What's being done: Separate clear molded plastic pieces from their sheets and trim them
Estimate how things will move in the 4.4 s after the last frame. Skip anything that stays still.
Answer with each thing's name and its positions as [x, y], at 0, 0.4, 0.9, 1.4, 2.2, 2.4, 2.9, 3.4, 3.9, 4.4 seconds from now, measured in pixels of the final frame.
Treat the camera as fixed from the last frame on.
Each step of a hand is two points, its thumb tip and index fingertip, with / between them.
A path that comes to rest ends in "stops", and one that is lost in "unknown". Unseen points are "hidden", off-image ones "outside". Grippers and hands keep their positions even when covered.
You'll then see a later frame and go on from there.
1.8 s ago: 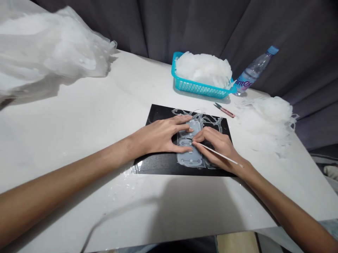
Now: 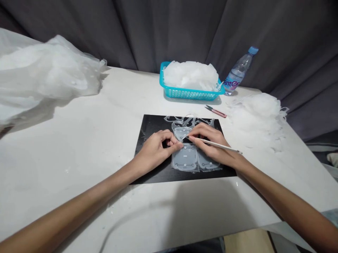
white craft knife: [215, 144] [213, 161] [225, 159] [204, 155] [207, 156] [202, 157] [205, 156] [203, 160] [208, 163] [206, 155]
clear molded plastic sheet: [196, 150] [196, 150] [196, 150] [192, 152] [192, 157] [191, 159] [192, 159] [191, 161] [194, 162] [194, 161]
clear square plastic piece: [182, 134] [182, 134] [183, 135] [180, 135] [177, 139] [178, 141] stops
left hand: [186, 144]/[177, 150] [188, 145]/[178, 150] [186, 145]/[178, 149] [185, 146]/[180, 142] [186, 142]/[183, 145] [189, 143]/[182, 149] [188, 141]/[183, 144] [188, 143]/[185, 146] [190, 153]/[184, 154] [190, 148]/[184, 149]
right hand: [191, 139]/[188, 140] [191, 153]/[183, 147] [200, 146]/[194, 149] [189, 147]/[189, 144] [191, 149]/[190, 151] [189, 148]/[191, 151] [188, 152]/[191, 152] [185, 155]/[192, 156] [191, 154]/[195, 155] [192, 153]/[192, 150]

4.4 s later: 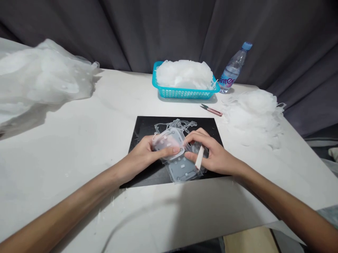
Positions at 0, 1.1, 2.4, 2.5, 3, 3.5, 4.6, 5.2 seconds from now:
white craft knife: [200, 156] [207, 156] [207, 152] [203, 150] [194, 170] [194, 168] [205, 159] [193, 165]
clear molded plastic sheet: [189, 162] [189, 160] [191, 162] [191, 162] [189, 164] [185, 161] [187, 155] [186, 158]
clear square plastic piece: [168, 144] [168, 149] [176, 154] [178, 150] [176, 145] [183, 147] [186, 141] [184, 145]
left hand: [182, 150]/[177, 150] [180, 154]/[177, 155] [186, 155]/[182, 156] [183, 153]/[184, 149] [181, 162]/[179, 142] [179, 146]/[178, 142] [179, 144]/[176, 145] [175, 148]/[174, 153]
right hand: [185, 155]/[185, 152] [185, 151]/[182, 148] [187, 143]/[184, 145] [191, 136]/[188, 136] [187, 151]/[178, 150] [186, 151]/[179, 144] [190, 138]/[186, 135] [185, 142]/[186, 143]

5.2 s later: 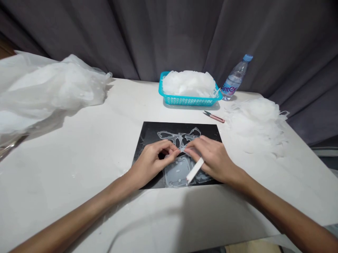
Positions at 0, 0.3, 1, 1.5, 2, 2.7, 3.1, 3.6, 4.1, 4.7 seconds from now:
white craft knife: [196, 169] [217, 122] [190, 142] [191, 133] [192, 156] [199, 141] [202, 132] stops
clear square plastic piece: [187, 150] [207, 132] [172, 154] [182, 166] [174, 150] [175, 154] [176, 149] [174, 152] [176, 157] [176, 161]
left hand: [179, 152]/[178, 157] [174, 150]/[172, 153] [179, 150]/[179, 152] [187, 174]/[194, 176] [178, 152]/[179, 151] [176, 146]/[165, 143] [175, 144]/[175, 144] [179, 156]/[181, 155] [178, 160]/[182, 158] [179, 161]/[181, 160]
right hand: [189, 146]/[189, 148] [212, 120]/[215, 125] [186, 144]/[181, 146] [194, 136]/[190, 137] [188, 155]/[185, 152] [197, 139]/[194, 133] [196, 141]/[195, 137] [187, 158]/[185, 157] [188, 161]/[188, 159] [189, 160]/[191, 159]

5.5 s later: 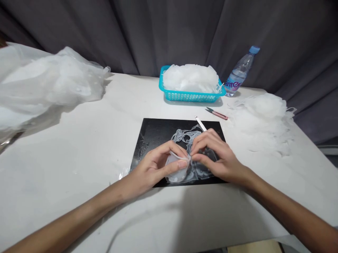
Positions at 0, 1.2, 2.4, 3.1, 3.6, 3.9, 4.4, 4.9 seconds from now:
red thread snips: [217, 113] [223, 112] [194, 155] stops
left hand: [186, 163]/[185, 163] [187, 161]/[183, 160] [175, 168]/[184, 163] [176, 169]/[184, 165] stops
right hand: [193, 154]/[195, 156] [228, 112]/[222, 114] [199, 156]/[189, 155] stops

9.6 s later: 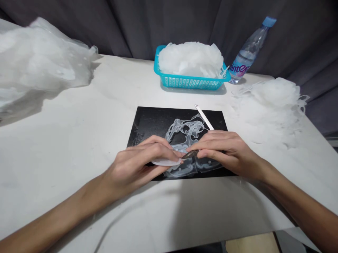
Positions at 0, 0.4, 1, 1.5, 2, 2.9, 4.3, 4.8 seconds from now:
red thread snips: [195, 153] [195, 153] [202, 144] [209, 145] [221, 112] [220, 114] stops
clear square plastic piece: [167, 162] [167, 162] [169, 161] [165, 154] [165, 156] [167, 161] [171, 171] [279, 82]
left hand: [176, 167]/[186, 163] [175, 165]/[184, 163] [174, 164]/[173, 160] [175, 157]/[164, 150] [176, 152]/[168, 137] [180, 153]/[172, 140] [178, 162]/[177, 151] [177, 167]/[183, 154]
right hand: [197, 155]/[186, 154] [197, 154]/[188, 154] [202, 145]/[189, 145] [200, 152]/[190, 151] [218, 114]/[216, 108] [180, 159]/[176, 158] [180, 161]/[173, 149] [290, 82]/[292, 85]

